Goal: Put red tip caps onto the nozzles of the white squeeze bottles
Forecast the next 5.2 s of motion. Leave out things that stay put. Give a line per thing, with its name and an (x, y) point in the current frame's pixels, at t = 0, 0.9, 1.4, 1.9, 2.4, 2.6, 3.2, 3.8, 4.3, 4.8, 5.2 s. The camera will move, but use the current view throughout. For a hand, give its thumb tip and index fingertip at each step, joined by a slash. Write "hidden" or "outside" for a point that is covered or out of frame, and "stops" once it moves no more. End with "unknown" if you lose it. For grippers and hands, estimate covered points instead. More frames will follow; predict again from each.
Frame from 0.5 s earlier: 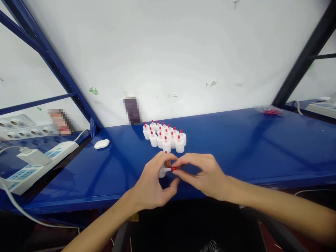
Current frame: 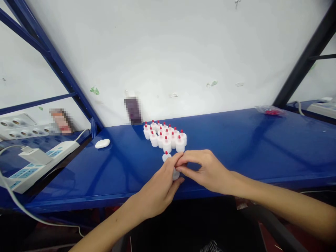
white nozzle lid: (175, 174) (176, 178) (171, 169) (167, 154) (172, 151) (173, 148) (170, 138) (171, 137) (171, 139) (170, 147) (170, 150)
white nozzle lid: (166, 157) (166, 157) (166, 157) (167, 159) (173, 155) (174, 153) (171, 142) (171, 141) (171, 143) (170, 151) (170, 153)
red tip cap: hidden hidden (170, 163) (166, 149) (171, 147) (172, 144) (170, 135) (170, 133) (170, 134) (170, 143) (170, 140)
bunch of red-capped white nozzles: (165, 137) (165, 137) (165, 137) (165, 137) (165, 137) (165, 135) (161, 129) stops
left hand: (182, 180)/(185, 155) (177, 181)/(175, 179) (172, 171)/(171, 167) (171, 160)/(166, 155) (174, 157)/(165, 161) (175, 154)/(166, 161) (172, 145)/(163, 149) (164, 139)/(157, 148) (141, 118)/(161, 121) (140, 118)/(162, 126) (157, 127)/(164, 129)
right hand: (178, 168)/(176, 170) (174, 207)/(179, 174) (177, 179)/(180, 163) (190, 131)/(193, 136) (188, 139)/(183, 126) (181, 149)/(175, 125) (174, 141)/(171, 121) (180, 135)/(176, 133) (174, 147)/(166, 141) (173, 151)/(171, 149) (172, 153)/(165, 148)

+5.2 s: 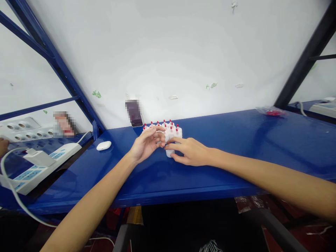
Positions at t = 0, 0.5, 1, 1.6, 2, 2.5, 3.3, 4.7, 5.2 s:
white nozzle lid: (170, 151) (174, 145) (174, 146) (175, 148) (181, 150) (191, 140) (197, 126) (199, 128) (199, 128)
white nozzle lid: (170, 155) (171, 154) (171, 154) (171, 154) (171, 154) (171, 154) (171, 154) (173, 153) (181, 143)
red tip cap: (171, 142) (171, 138) (167, 142) hidden hidden hidden hidden (167, 155) (169, 158)
red tip cap: (171, 149) (171, 149) (171, 149) (171, 149) (171, 149) (171, 149) (171, 149) (172, 148) (175, 140)
left hand: (157, 128)/(164, 131) (151, 174)/(152, 176) (165, 141)/(153, 153) (171, 143)/(170, 154) (177, 146)/(174, 158) (167, 138)/(157, 149) (166, 156)/(161, 158) (167, 157)/(166, 156) (176, 163)/(168, 164)
right hand: (173, 155)/(165, 150) (173, 154)/(168, 146) (174, 153)/(171, 150) (170, 161)/(172, 155) (169, 156)/(182, 155) (178, 141)/(189, 145) (192, 127)/(191, 119) (174, 153)/(173, 154) (178, 144)/(176, 144)

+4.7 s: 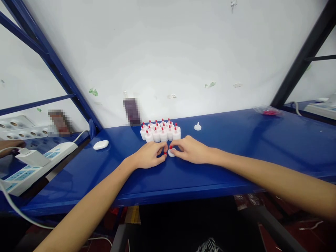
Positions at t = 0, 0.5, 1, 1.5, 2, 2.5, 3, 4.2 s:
white nozzle lid: (172, 152) (179, 142) (181, 142) (178, 150) (175, 150) (172, 146) (176, 148) (197, 124)
red tip cap: (165, 155) (168, 157) (171, 160) (174, 163) stops
red tip cap: (171, 147) (174, 139) (173, 142) (172, 146) hidden hidden hidden (168, 153)
left hand: (165, 156)/(165, 155) (174, 162)/(166, 163) (178, 159)/(170, 163) (170, 152)/(168, 150) (169, 149)/(170, 154) (166, 147)/(164, 152) (168, 148)/(166, 152) (168, 155)/(174, 155)
right hand: (172, 152)/(171, 153) (176, 143)/(174, 143) (173, 143)/(173, 141) (171, 145)/(173, 150) (167, 145)/(172, 152) (165, 157)/(168, 149) (165, 162)/(175, 151) (196, 122)/(193, 118)

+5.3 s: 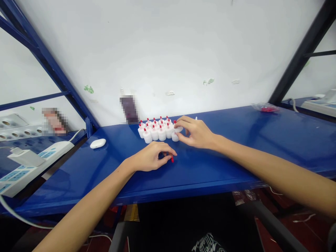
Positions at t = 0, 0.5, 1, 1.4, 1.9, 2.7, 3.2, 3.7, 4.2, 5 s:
white nozzle lid: (178, 130) (170, 143) (170, 142) (194, 118) stops
white nozzle lid: hidden hidden hidden (175, 134) (175, 134) (175, 134) (175, 134) (170, 141) (172, 143) (194, 117)
red tip cap: (175, 126) hidden hidden hidden (167, 152) (169, 155) (171, 157) stops
red tip cap: hidden hidden hidden (175, 130) (175, 130) (175, 130) hidden hidden hidden (165, 148)
left hand: (171, 157)/(178, 157) (162, 147)/(163, 143) (166, 145)/(163, 144) (159, 142)/(161, 147) (168, 151)/(168, 152) (165, 156)/(172, 155) (170, 156)/(169, 156) (165, 144)/(167, 137) (167, 145)/(166, 145) (166, 149)/(169, 146)
right hand: (179, 134)/(175, 130) (167, 147)/(165, 147) (164, 153)/(166, 147) (187, 118)/(185, 118) (198, 119)/(194, 119) (182, 129)/(178, 128) (177, 139)/(172, 136) (168, 144)/(166, 144) (163, 155)/(169, 147) (190, 130)/(191, 116)

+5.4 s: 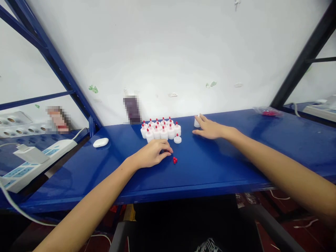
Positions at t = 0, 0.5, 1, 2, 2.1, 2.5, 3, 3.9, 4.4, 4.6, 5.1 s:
white nozzle lid: (177, 140) (177, 140) (179, 141) (190, 130) (192, 127) (193, 125) stops
white nozzle lid: hidden hidden hidden (177, 127) (177, 127) (177, 127) (177, 127) (171, 140) (195, 122) stops
red tip cap: (177, 134) hidden hidden hidden hidden (166, 146) (171, 151) stops
red tip cap: hidden hidden hidden (176, 122) (176, 122) (176, 122) (176, 122) hidden hidden (166, 145) (169, 150)
left hand: (171, 153)/(174, 155) (172, 158)/(176, 158) (165, 148)/(166, 144) (159, 140)/(159, 147) (163, 141)/(163, 147) (168, 147)/(172, 146) (169, 151)/(175, 153) (168, 144)/(169, 146) (165, 142)/(170, 143) (166, 147)/(170, 146) (169, 152)/(175, 152)
right hand: (193, 131)/(196, 116) (185, 139)/(178, 139) (178, 146)/(173, 143) (179, 133)/(187, 136) (185, 131)/(188, 131) (191, 136)/(191, 125) (184, 135)/(175, 126) (168, 146)/(168, 146) (192, 128)/(191, 117) (190, 135)/(192, 122) (191, 130)/(191, 120)

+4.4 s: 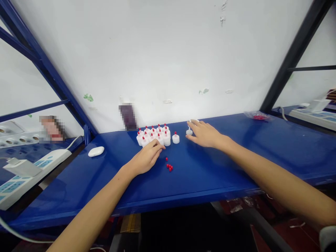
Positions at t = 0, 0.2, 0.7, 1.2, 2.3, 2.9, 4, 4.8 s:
white nozzle lid: (176, 137) (176, 137) (176, 137) (176, 137) (169, 152) (184, 138) (189, 127) (189, 127)
red tip cap: hidden (162, 153) (165, 157) (169, 158) hidden (171, 163) stops
red tip cap: (175, 132) (175, 132) (175, 132) (176, 133) hidden hidden (169, 160) (169, 160)
left hand: (161, 150)/(166, 151) (163, 154)/(166, 153) (166, 159)/(171, 159) (164, 159)/(171, 160) (164, 154)/(165, 155) (156, 148)/(155, 156) (168, 162)/(171, 160) (159, 152)/(159, 158)
right hand: (187, 134)/(187, 123) (186, 141)/(187, 128) (187, 137)/(187, 126) (179, 144)/(174, 141) (164, 161)/(165, 155) (172, 141)/(180, 142) (177, 144)/(176, 141) (178, 144)/(174, 141)

